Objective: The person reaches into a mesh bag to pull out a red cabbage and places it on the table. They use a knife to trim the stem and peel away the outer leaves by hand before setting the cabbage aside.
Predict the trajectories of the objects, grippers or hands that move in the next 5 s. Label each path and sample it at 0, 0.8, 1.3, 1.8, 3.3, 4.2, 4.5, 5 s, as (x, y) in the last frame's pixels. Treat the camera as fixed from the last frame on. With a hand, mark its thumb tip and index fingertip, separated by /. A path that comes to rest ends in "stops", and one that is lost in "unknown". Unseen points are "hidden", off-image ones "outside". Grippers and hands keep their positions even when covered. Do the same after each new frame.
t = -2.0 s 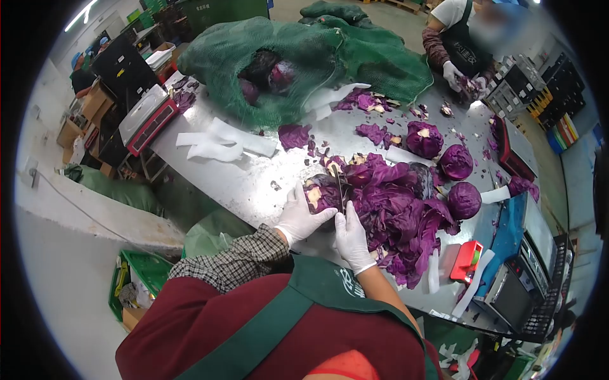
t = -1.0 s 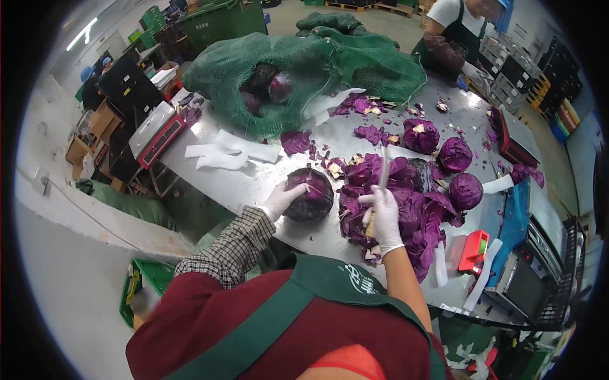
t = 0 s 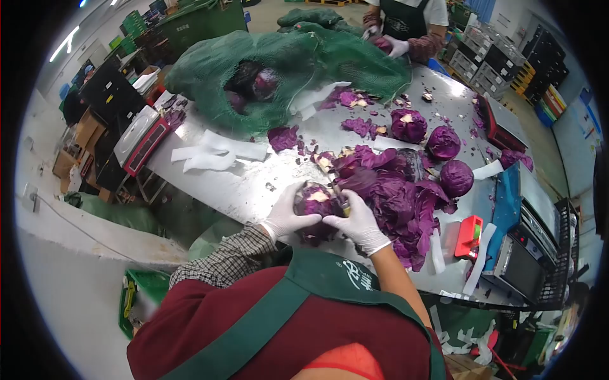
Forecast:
red cabbage: (317, 209) (298, 201) (286, 194) (295, 199) (293, 195) (304, 206) (325, 207) (335, 203)
curved knife with yellowish handle: (340, 198) (368, 178) (396, 188) (324, 181) (298, 170) (343, 176) (350, 192) (346, 192)
left hand: (316, 217)/(301, 183) (278, 197)/(277, 181) (278, 181)/(280, 180) (299, 192)/(290, 177) (292, 169)/(290, 169) (304, 198)/(291, 181) (325, 229)/(308, 181) (336, 223)/(327, 180)
right hand: (334, 213)/(348, 188) (361, 201)/(365, 196) (381, 205)/(387, 200) (320, 197)/(326, 184) (301, 194)/(303, 176) (334, 200)/(342, 190) (341, 211)/(343, 204) (350, 209)/(357, 197)

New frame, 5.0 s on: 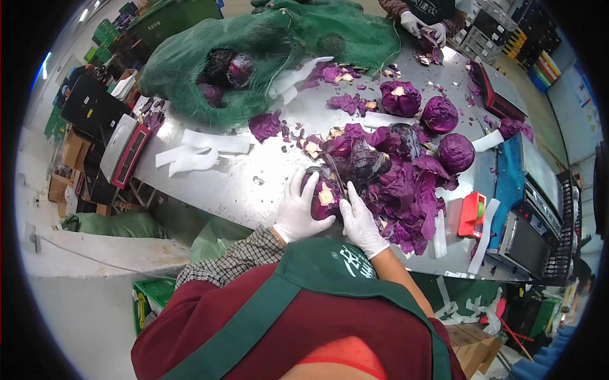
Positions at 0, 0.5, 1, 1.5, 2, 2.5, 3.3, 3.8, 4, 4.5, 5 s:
red cabbage: (326, 196) (325, 195) (302, 198) (317, 194) (312, 205) (293, 194) (307, 193) (305, 191) (305, 190) (296, 194) (306, 194)
curved knife with yellowish handle: (338, 180) (362, 170) (333, 174) (330, 166) (358, 167) (396, 117) (328, 181) (332, 179) (334, 183) (329, 173) (350, 175)
left hand: (330, 216)/(314, 172) (327, 215)/(309, 175) (304, 212)/(274, 178) (325, 214)/(298, 170) (312, 226)/(294, 182) (289, 199)/(278, 170) (310, 210)/(290, 174) (307, 205)/(283, 175) (308, 206)/(284, 175) (292, 190)/(287, 170) (309, 204)/(285, 172)
right hand: (344, 200)/(350, 184) (359, 181)/(355, 184) (323, 196)/(327, 192) (339, 189)/(347, 171) (357, 181)/(358, 180) (383, 140)/(398, 123) (320, 212)/(319, 205) (319, 204)/(330, 193) (320, 208)/(329, 201) (320, 201)/(323, 187) (342, 187)/(350, 168)

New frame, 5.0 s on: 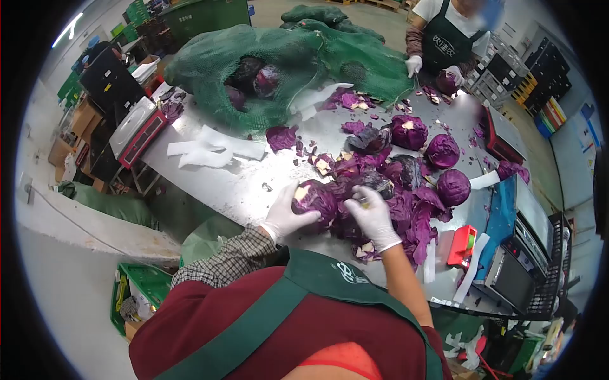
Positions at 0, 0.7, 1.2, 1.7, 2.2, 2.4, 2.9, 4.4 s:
red cabbage: (314, 204) (325, 211) (332, 210) (334, 217) (305, 212) (313, 214) (322, 213) (328, 201)
curved knife with yellowish handle: (357, 193) (359, 201) (346, 194) (359, 197) (386, 180) hidden hidden (347, 202)
left hand: (316, 214)/(297, 181) (326, 231)/(312, 186) (332, 236)/(322, 190) (331, 237)/(322, 191) (305, 235)/(304, 186) (311, 236)/(310, 190) (321, 237)/(321, 194) (331, 226)/(314, 177)
right hand: (349, 202)/(358, 187) (365, 203)/(368, 202) (338, 218)/(351, 208) (365, 204)/(368, 202) (382, 192)/(387, 185) (352, 192)/(362, 171) (329, 204)/(334, 201) (333, 209)/(344, 194)

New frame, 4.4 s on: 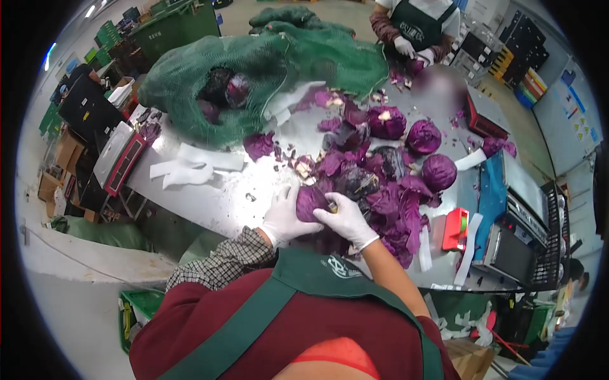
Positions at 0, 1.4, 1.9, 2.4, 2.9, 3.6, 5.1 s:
red cabbage: (311, 204) (294, 206) (273, 193) (324, 193) (303, 217) (316, 201) (277, 227)
curved knife with yellowish handle: (330, 202) (302, 193) (380, 181) (392, 179) (329, 192) (326, 195) (293, 194)
left hand: (318, 229)/(294, 182) (301, 210)/(283, 187) (256, 191)/(278, 176) (311, 180)/(336, 181) (279, 227)/(282, 232) (320, 222)/(296, 179) (270, 212)/(265, 209)
right hand: (317, 212)/(327, 195) (319, 213)/(318, 205) (373, 191)/(376, 186) (362, 217)/(370, 192) (322, 212)/(325, 201) (325, 209)/(332, 198) (291, 212)/(297, 215)

